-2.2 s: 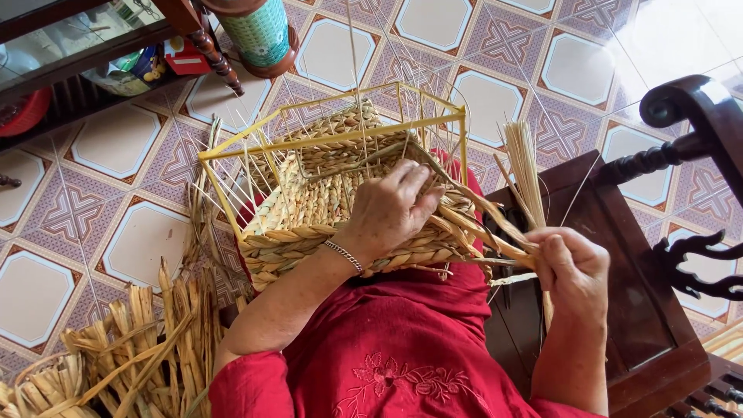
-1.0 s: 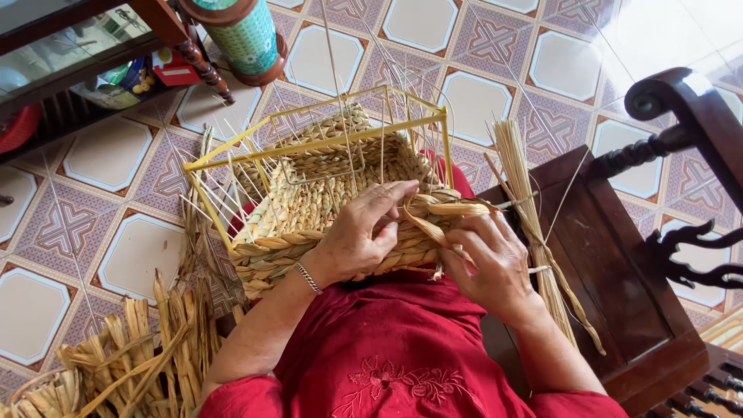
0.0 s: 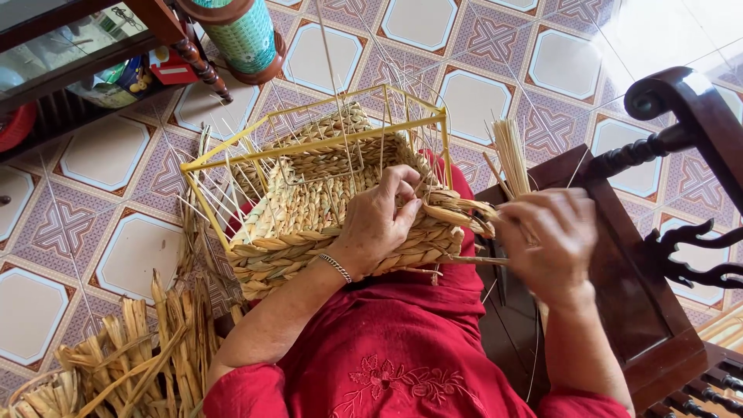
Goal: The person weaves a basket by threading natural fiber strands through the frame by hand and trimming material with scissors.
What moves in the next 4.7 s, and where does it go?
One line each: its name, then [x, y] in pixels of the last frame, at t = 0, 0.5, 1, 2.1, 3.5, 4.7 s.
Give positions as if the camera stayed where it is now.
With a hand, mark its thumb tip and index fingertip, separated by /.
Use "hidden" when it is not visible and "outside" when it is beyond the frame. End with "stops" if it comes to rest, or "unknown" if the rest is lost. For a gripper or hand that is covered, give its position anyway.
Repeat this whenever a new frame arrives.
woven basket with yellow frame: [326, 195] [327, 197] [328, 198] [327, 196] [282, 191] [211, 210]
long twisted fiber strand with dark tip: hidden hidden [516, 301] [502, 304] [489, 248] [283, 251]
left hand: [418, 200]/[412, 176] [422, 216]/[430, 180] [449, 221]/[454, 176] [447, 204]/[439, 184] [380, 180]/[369, 193] [42, 281]/[73, 275]
right hand: [503, 207]/[511, 206] [461, 234]/[464, 225] [543, 165]/[546, 169] [479, 242]/[486, 216] [472, 180]/[465, 176] [339, 135]/[343, 139]

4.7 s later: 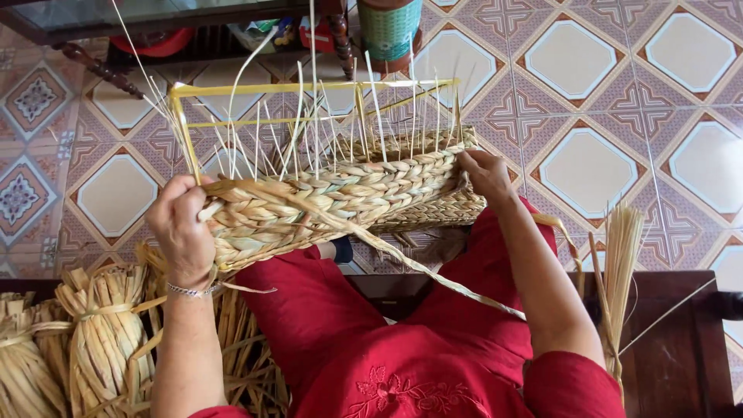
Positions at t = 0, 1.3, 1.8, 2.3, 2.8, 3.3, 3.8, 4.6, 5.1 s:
woven basket with yellow frame: [331, 180] [413, 191] [417, 184] [410, 178] [405, 181] [411, 178] stops
long twisted fiber strand with dark tip: [389, 250] [333, 268] [287, 262] [227, 304] [186, 302] [182, 300] [172, 291] stops
flat golden fiber strand: [557, 226] [557, 226] [557, 226] [557, 226] [488, 215] [399, 199] [281, 179] [253, 258] [248, 267]
left hand: [195, 190]/[216, 194] [306, 199]/[302, 187] [283, 198]/[290, 197] [289, 202]/[287, 194] [283, 183]/[292, 173] [301, 182]/[314, 173] [252, 186]/[255, 186] [130, 293]/[135, 287] [128, 307]/[136, 296]
right hand: [461, 155]/[460, 159] [450, 198]/[455, 185] [319, 204]/[305, 190] [357, 194]/[342, 164] [323, 183]/[309, 180] [322, 175]/[312, 166] [335, 189]/[328, 181] [319, 177]/[328, 182] [337, 189]/[341, 183]

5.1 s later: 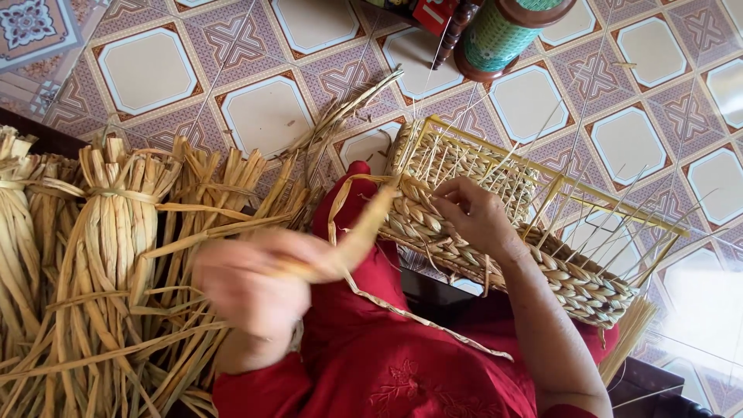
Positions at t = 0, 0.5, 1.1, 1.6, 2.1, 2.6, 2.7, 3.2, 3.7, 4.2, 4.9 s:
long twisted fiber strand with dark tip: [362, 293] [362, 293] [362, 293] [362, 293] [362, 293] [353, 277] [353, 275] [337, 204] [321, 192] [307, 194] [301, 198]
flat golden fiber strand: [348, 253] [251, 146] [470, 296] [442, 202] [421, 198] hidden hidden hidden hidden hidden [432, 223]
left hand: [265, 268]/[281, 260] [84, 124]/[103, 129] [400, 326]/[423, 303] [384, 204]/[374, 159] [407, 223]/[386, 165] [401, 208]/[389, 172] [403, 209]/[392, 173] [402, 189]/[397, 174] [393, 175]/[395, 169] [401, 170]/[394, 170] [402, 180]/[406, 165]
right hand: [437, 204]/[438, 197] [407, 184]/[411, 182] [430, 204]/[432, 199] [457, 211]/[449, 197] [441, 217]/[442, 205] [399, 171]/[383, 144] [393, 169]/[377, 144] [404, 166]/[400, 161] [418, 167]/[411, 164] [423, 172]/[417, 160] [414, 171]/[426, 146]

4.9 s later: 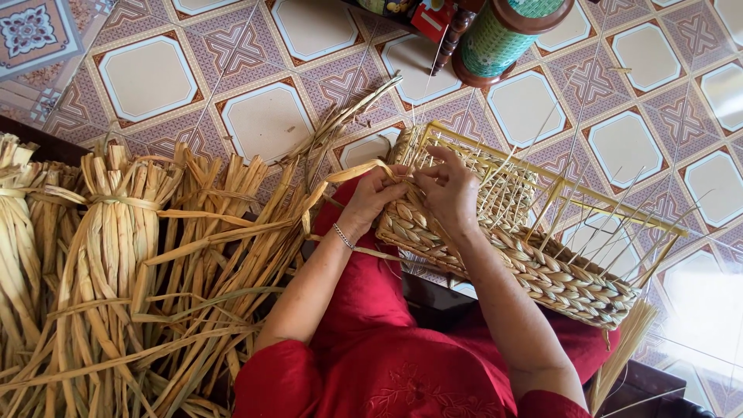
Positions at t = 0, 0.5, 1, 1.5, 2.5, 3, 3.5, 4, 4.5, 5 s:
long twisted fiber strand with dark tip: [308, 207] [311, 193] [366, 190] [409, 181] [573, 154] [557, 246] [590, 249] [597, 252] [604, 250] [617, 258]
flat golden fiber strand: [439, 230] [445, 242] [452, 251] [452, 251] [452, 251] [452, 251] [452, 251] [452, 251] [466, 215] [527, 249]
left hand: [405, 185]/[409, 170] [409, 184]/[400, 178] [424, 183]/[429, 180] [425, 187]/[419, 186] [415, 187]/[421, 177] [413, 197]/[416, 185] [410, 198]/[415, 179] [421, 170]/[431, 143] [433, 179]/[441, 185] [435, 209]/[425, 195]
right hand: [417, 176]/[428, 151] [440, 219]/[450, 202] [446, 203]/[460, 181] [451, 174]/[444, 158] [625, 137]/[569, 142] [591, 259]/[584, 269] [451, 198]/[465, 184] [461, 212]/[472, 211] [445, 221]/[443, 208] [468, 191]/[467, 194]

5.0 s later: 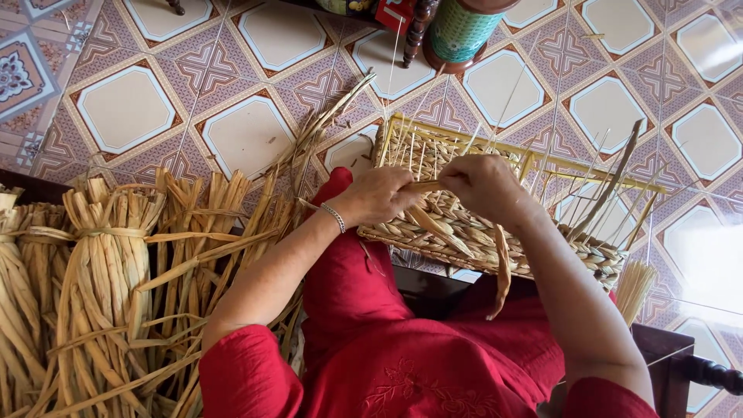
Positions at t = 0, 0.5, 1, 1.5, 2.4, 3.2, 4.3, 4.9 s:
long twisted fiber strand with dark tip: [575, 232] [586, 226] [586, 226] [605, 225] [558, 206] [588, 238] [583, 298] [571, 309]
flat golden fiber strand: [497, 232] [478, 239] [487, 219] [431, 209] [428, 214] [449, 240] [539, 231] [507, 232]
left hand: [415, 202]/[404, 190] [401, 191]/[397, 186] [404, 172]/[416, 153] [421, 188]/[422, 188] [408, 200]/[412, 196] [417, 184]/[417, 192] [418, 205]/[420, 205] [432, 186]/[440, 183]
right hand: [443, 180]/[443, 183] [428, 195]/[450, 196] [506, 229]/[517, 229] [462, 223]/[469, 222] [442, 192]/[465, 191] [482, 244]/[502, 223] [445, 201]/[468, 201] [468, 243]/[484, 221]

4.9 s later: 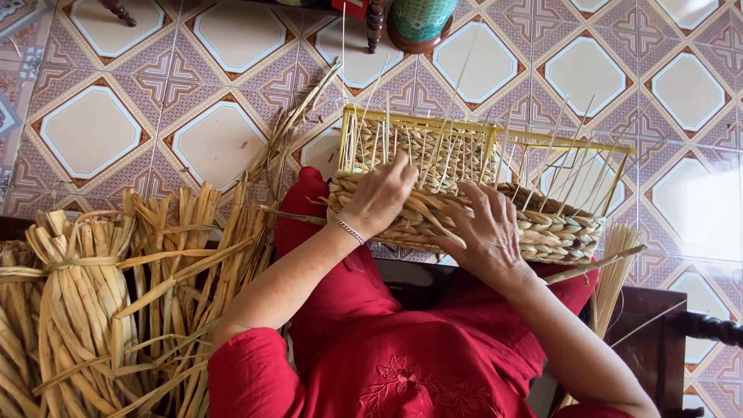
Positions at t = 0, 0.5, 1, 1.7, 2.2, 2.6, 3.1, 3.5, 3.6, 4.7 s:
long twisted fiber strand with dark tip: [551, 279] [526, 186] [538, 137] [567, 197] [560, 202] [563, 209] [578, 209] stops
flat golden fiber strand: [435, 221] [435, 221] [442, 248] [428, 241] [429, 237] [435, 237] [508, 243] [467, 196] [466, 193] [507, 203]
left hand: [401, 172]/[408, 169] [412, 183]/[412, 186] [422, 205]/[405, 202] [412, 190]/[404, 186] [409, 178]/[398, 181] [407, 175]/[401, 150] [422, 184]/[431, 185] [443, 217]/[420, 204] [442, 209]/[418, 204] [424, 168]/[440, 149]
right hand: [438, 227]/[449, 203] [467, 181]/[473, 179] [452, 149]/[465, 148] [436, 197]/[456, 192] [442, 199]/[463, 206] [459, 204]/[479, 203] [458, 215]/[456, 200] [461, 188]/[464, 189] [461, 191]/[466, 194] [470, 238]/[486, 229]

